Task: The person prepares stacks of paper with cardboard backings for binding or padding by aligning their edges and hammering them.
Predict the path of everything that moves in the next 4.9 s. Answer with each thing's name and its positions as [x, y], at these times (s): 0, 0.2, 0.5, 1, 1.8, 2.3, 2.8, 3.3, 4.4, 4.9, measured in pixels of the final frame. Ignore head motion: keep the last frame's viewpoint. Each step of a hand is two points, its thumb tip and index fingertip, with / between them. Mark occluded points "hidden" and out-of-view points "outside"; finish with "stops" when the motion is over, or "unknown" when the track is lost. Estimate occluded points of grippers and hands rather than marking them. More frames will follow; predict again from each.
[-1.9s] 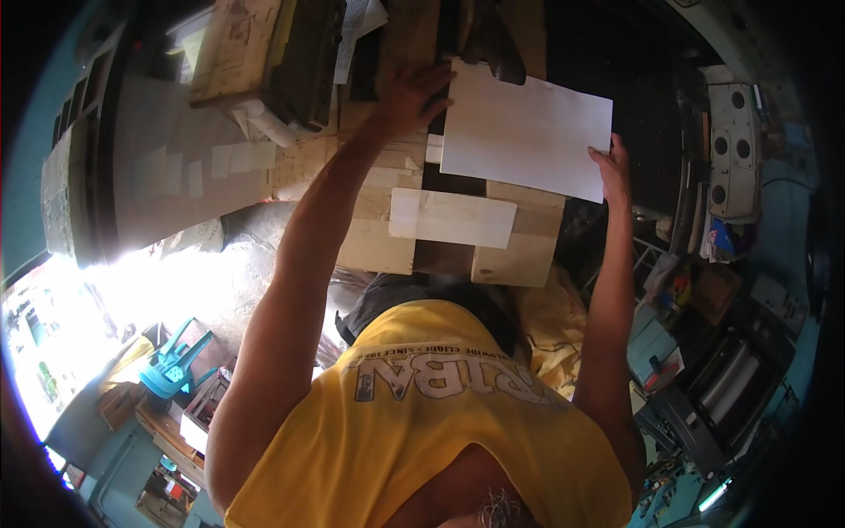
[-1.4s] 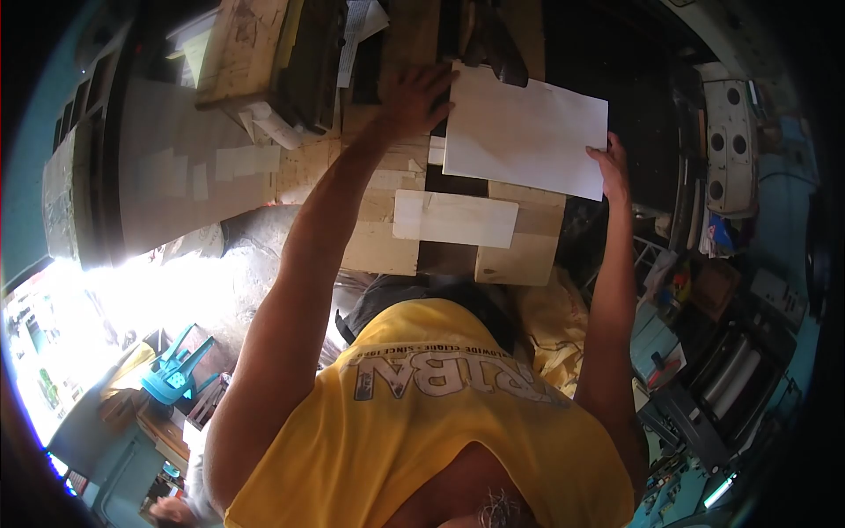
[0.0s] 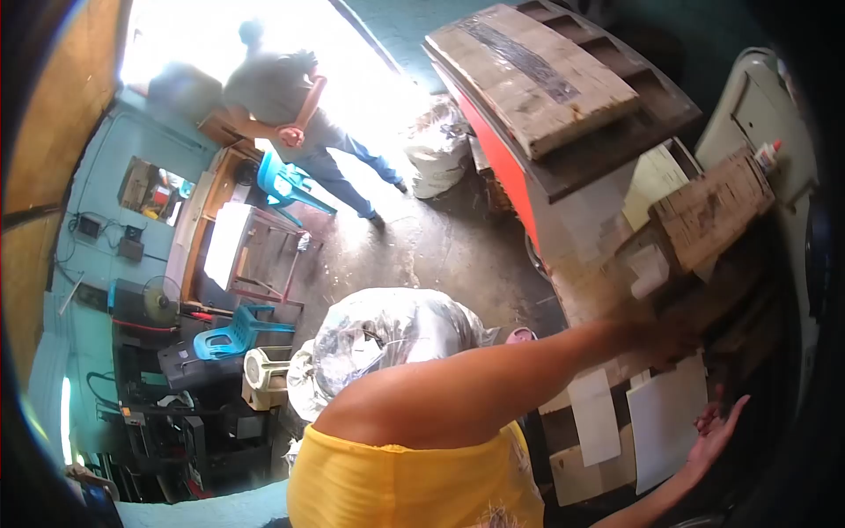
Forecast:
white paper stack with cardboard backing: [668, 422] [668, 417] [675, 422] [678, 413] [676, 389] [681, 397] stops
left hand: [675, 364]/[696, 346] [669, 357]/[679, 341] [641, 396]/[640, 389] [660, 381]/[659, 372] [651, 339]/[653, 337] [631, 378]/[669, 347] [634, 382]/[661, 362] stops
right hand: [725, 388]/[714, 378] [694, 454]/[694, 457] [666, 476]/[661, 472] [666, 482]/[669, 475] [666, 450]/[673, 447] [669, 456]/[677, 453] [670, 460]/[677, 457] [670, 461]/[677, 458] [694, 443]/[695, 447] [764, 388]/[760, 398]

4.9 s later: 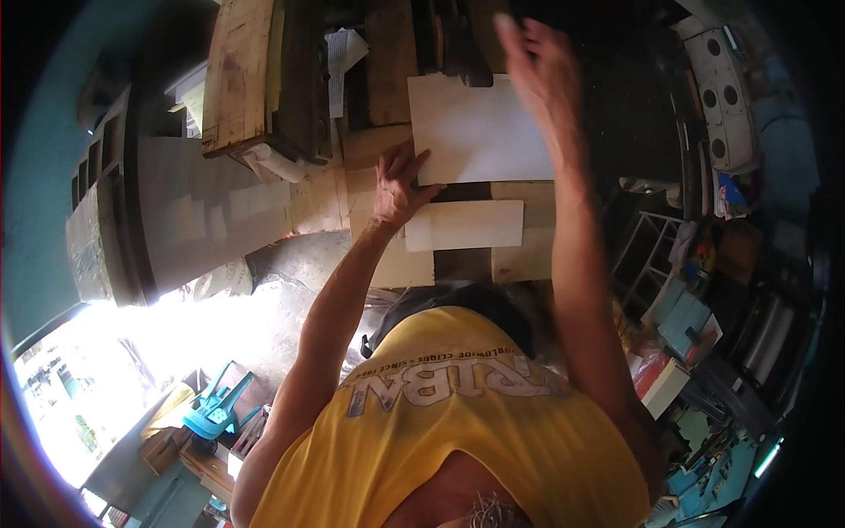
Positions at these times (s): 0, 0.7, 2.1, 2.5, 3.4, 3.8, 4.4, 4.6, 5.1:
white paper stack with cardboard backing: [486, 129] [493, 128] [453, 136] [434, 132] [417, 135] stops
heavy-duty stapler with dark lever: [467, 53] [452, 74] [454, 51] stops
left hand: [436, 188]/[428, 153] [435, 186]/[425, 152] [377, 157]/[372, 149] [355, 150]/[345, 145] [337, 153]/[328, 158] [339, 153]/[329, 158] [390, 179]/[355, 152] [418, 189]/[404, 153] [415, 197]/[410, 160]
right hand: [503, 23]/[528, 26] [441, 103]/[469, 104] [539, 158]/[535, 140] [518, 152]/[515, 134] [501, 151]/[495, 134] [504, 154]/[499, 135] [502, 151]/[497, 135] [501, 150]/[497, 133] [515, 86]/[517, 75]

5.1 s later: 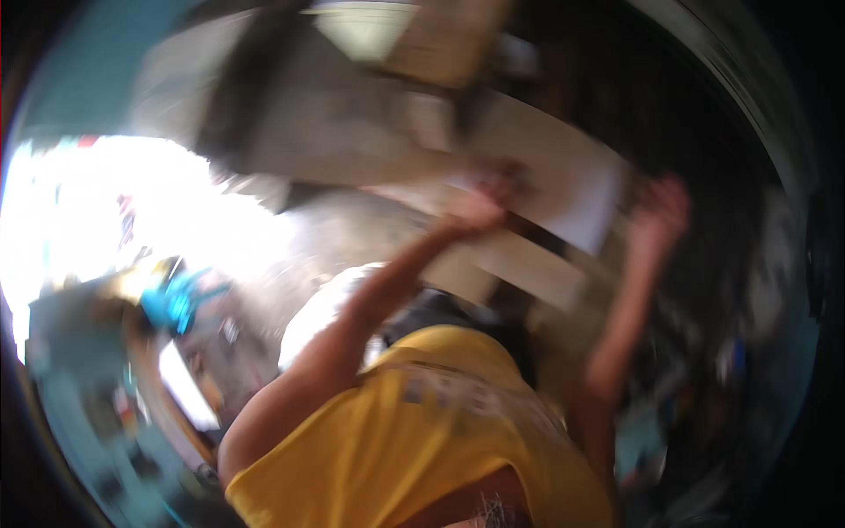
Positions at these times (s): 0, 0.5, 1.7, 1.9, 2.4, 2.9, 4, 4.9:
white paper stack with cardboard backing: [544, 169] [543, 169] [544, 163] [549, 166] [542, 163] [530, 156] [521, 153] [517, 151]
heavy-duty stapler with dark lever: [656, 151] [656, 151] [656, 151] [656, 151] [656, 151] [656, 151] hidden [606, 129]
left hand: [513, 222]/[529, 190] [522, 217]/[534, 192] [460, 151]/[456, 140] [476, 153]/[470, 142] [468, 154]/[464, 142] [443, 145]/[432, 131] [435, 144]/[426, 129] [441, 140]/[438, 130]
right hand: [649, 188]/[654, 179] [603, 153]/[611, 153] [595, 226]/[608, 213] [621, 186]/[624, 168] [617, 158]/[619, 152] [603, 152]/[607, 141] [643, 90]/[670, 79] [579, 160]/[609, 153]

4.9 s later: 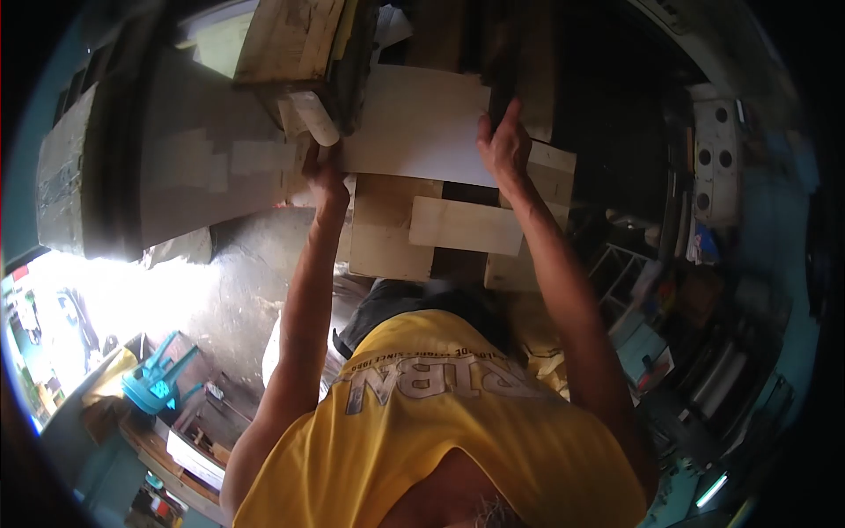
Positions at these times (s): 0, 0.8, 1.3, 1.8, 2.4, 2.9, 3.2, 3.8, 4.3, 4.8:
white paper stack with cardboard backing: [416, 125] [427, 135] [524, 248] [654, 229] [653, 194] [669, 173] [680, 154] [700, 134] [659, 181] [633, 171]
heavy-duty stapler with dark lever: [502, 77] [512, 66] [521, 58] stops
left hand: [336, 140]/[330, 131] [397, 168]/[386, 149] [524, 294]/[496, 282] [640, 278]/[626, 261] [634, 225]/[622, 202] [661, 194]/[653, 181] [674, 171]/[668, 160] [709, 115]/[711, 105] [641, 178]/[654, 179] [635, 238]/[626, 237]
right hand: [482, 115]/[511, 99] [643, 223]/[650, 231] [663, 248]/[660, 252] [761, 254]/[770, 250] unknown

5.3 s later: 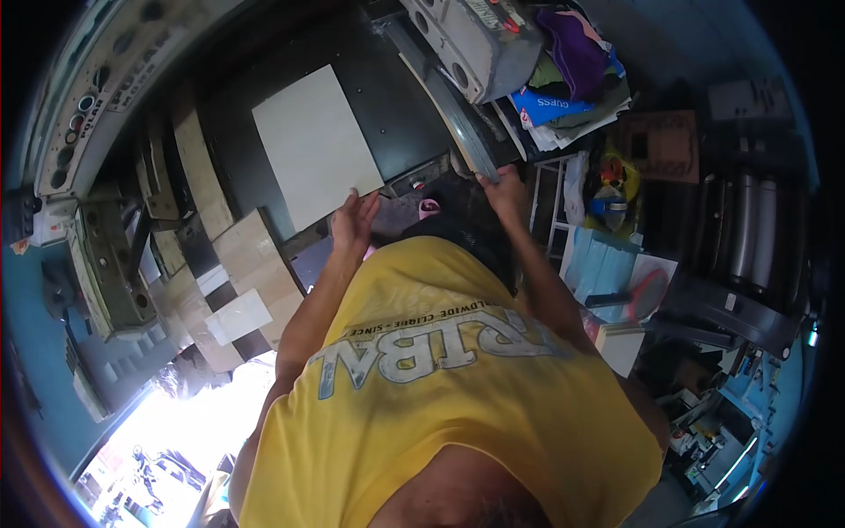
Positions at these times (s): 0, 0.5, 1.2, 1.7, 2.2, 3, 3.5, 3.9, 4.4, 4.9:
thin steel ruler: hidden [474, 134] [492, 144] [438, 168] [378, 190] stops
claw hammer with metal shaft: [473, 106] [473, 106] [473, 106] [473, 106] [473, 106] [473, 106] [473, 106] [473, 106] [415, 86] [319, 49]
left hand: [352, 191]/[359, 187] [355, 189]/[363, 185] [346, 187]/[358, 184] [328, 179]/[342, 177] [347, 182]/[357, 184] [355, 189]/[364, 197] [347, 194]/[355, 206] [317, 203]/[292, 188] [321, 177]/[304, 149] [320, 119]/[322, 76]
right hand: [484, 176]/[502, 172] [493, 172]/[497, 173] [527, 199]/[526, 203] [519, 247]/[516, 249] [387, 192]/[386, 196] [384, 194]/[382, 198] [385, 194]/[387, 197] [474, 128]/[482, 109] [454, 116]/[465, 109] [361, 69]/[364, 70]

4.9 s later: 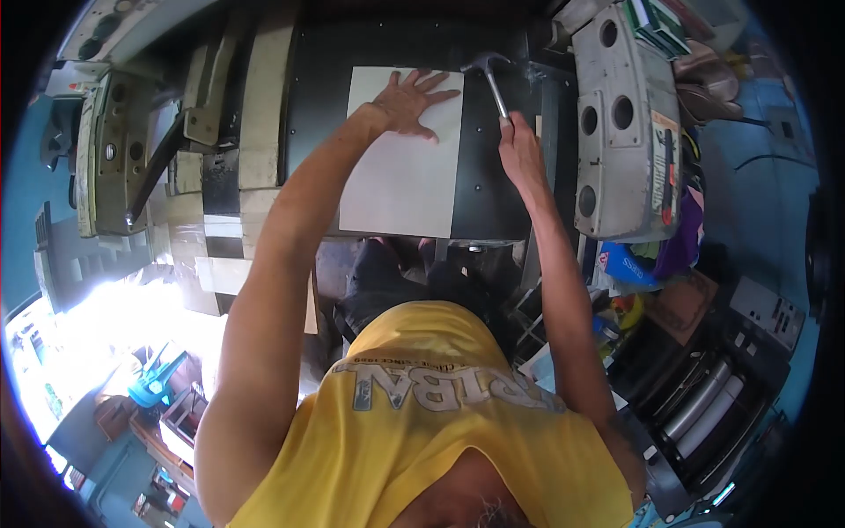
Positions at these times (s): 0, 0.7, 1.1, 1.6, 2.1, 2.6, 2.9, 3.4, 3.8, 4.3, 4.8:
claw hammer with metal shaft: [498, 96] [483, 104] [485, 106] [484, 108] [485, 112] [479, 108] [490, 123] [489, 125] [482, 131] [489, 135] [480, 132]
left hand: [429, 140]/[458, 95] [429, 141]/[459, 102] [430, 140]/[460, 102] [430, 139]/[461, 103] [429, 140]/[460, 104] [429, 138]/[459, 103] [429, 157]/[452, 126] [429, 160]/[456, 133] unknown
right hand: [507, 126]/[506, 124] [500, 128]/[503, 125] [499, 136]/[502, 120] [495, 137]/[500, 120] [498, 141]/[502, 125] [494, 137]/[498, 126] [503, 151]/[505, 141] [502, 159]/[505, 143] [497, 161]/[500, 144] [501, 169]/[504, 152] [493, 168]/[496, 151]

